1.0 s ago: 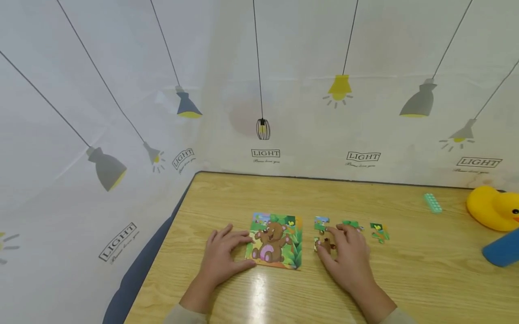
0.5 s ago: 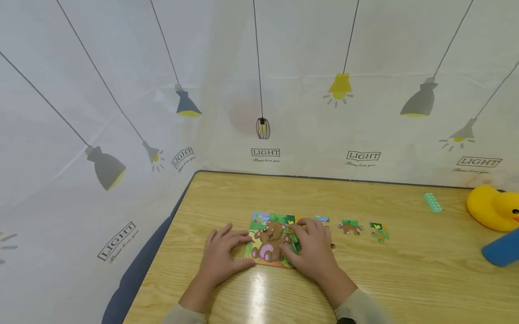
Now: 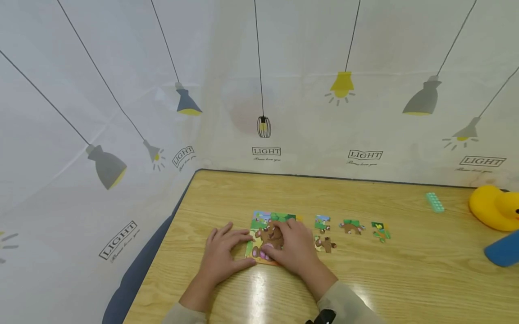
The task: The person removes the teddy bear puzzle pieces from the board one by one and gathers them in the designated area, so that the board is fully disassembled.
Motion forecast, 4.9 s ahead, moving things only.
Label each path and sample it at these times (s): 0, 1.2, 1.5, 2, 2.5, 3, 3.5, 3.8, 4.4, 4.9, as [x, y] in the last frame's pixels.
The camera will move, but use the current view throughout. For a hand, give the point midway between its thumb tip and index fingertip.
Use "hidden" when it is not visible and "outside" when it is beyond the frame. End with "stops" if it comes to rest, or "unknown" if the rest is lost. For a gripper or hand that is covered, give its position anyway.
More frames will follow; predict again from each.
brown bear face and chest puzzle piece: [274, 237] [274, 235] [275, 234] [273, 235] [272, 236] [281, 234] [319, 245] [339, 247] [356, 249] [356, 249]
right hand: [268, 231] [270, 232] [269, 231] [275, 229] [275, 231] [291, 241] [319, 246] [339, 249] [354, 251] [354, 250]

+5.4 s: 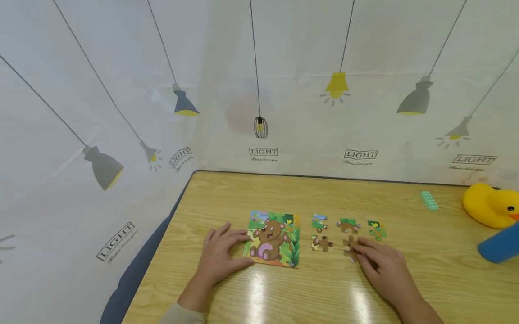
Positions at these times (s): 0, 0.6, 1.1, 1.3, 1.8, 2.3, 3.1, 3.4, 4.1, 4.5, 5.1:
right hand: [349, 247] [321, 241] [291, 238] [286, 236] [286, 235] [287, 231] [287, 233] [287, 232] [288, 233] [284, 239] [282, 243]

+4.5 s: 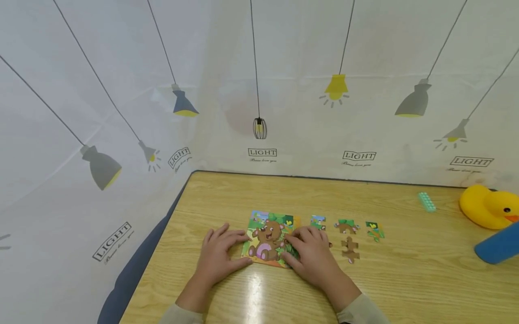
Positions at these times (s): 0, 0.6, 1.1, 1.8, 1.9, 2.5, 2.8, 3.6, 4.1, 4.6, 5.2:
bear paw and green leaves puzzle piece: [286, 245] [286, 247] [283, 252] [282, 251] [282, 251] [301, 251] [326, 253] [374, 251] [375, 253] stops
right hand: [283, 240] [280, 244] [279, 248] [281, 241] [283, 239] [305, 237] [327, 239] [374, 239] [374, 237] [361, 239] [326, 241]

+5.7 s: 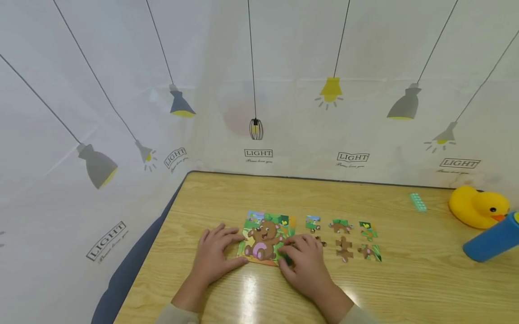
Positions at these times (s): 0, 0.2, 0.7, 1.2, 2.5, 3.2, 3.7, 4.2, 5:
right hand: [278, 251] [263, 253] [250, 246] [249, 237] [249, 243] stops

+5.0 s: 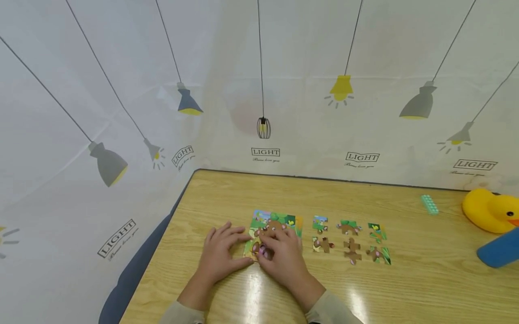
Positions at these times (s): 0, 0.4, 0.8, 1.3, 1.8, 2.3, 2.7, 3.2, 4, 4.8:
yellow corner puzzle piece with bear foot: [256, 248] [261, 250] [279, 255] [309, 265] [324, 274] stops
right hand: [258, 241] [263, 246] [280, 256] [308, 266] [321, 275] [321, 275] [313, 273] [297, 265] [275, 250] [271, 248]

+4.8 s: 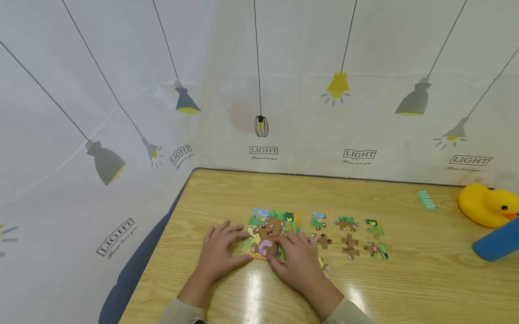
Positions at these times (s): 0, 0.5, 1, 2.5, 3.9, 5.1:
pink bear belly and foot puzzle piece: [268, 249] [268, 249] [268, 248] [272, 247] [353, 269] hidden
right hand: [270, 245] [271, 245] [272, 246] [280, 244] [353, 266] [335, 253]

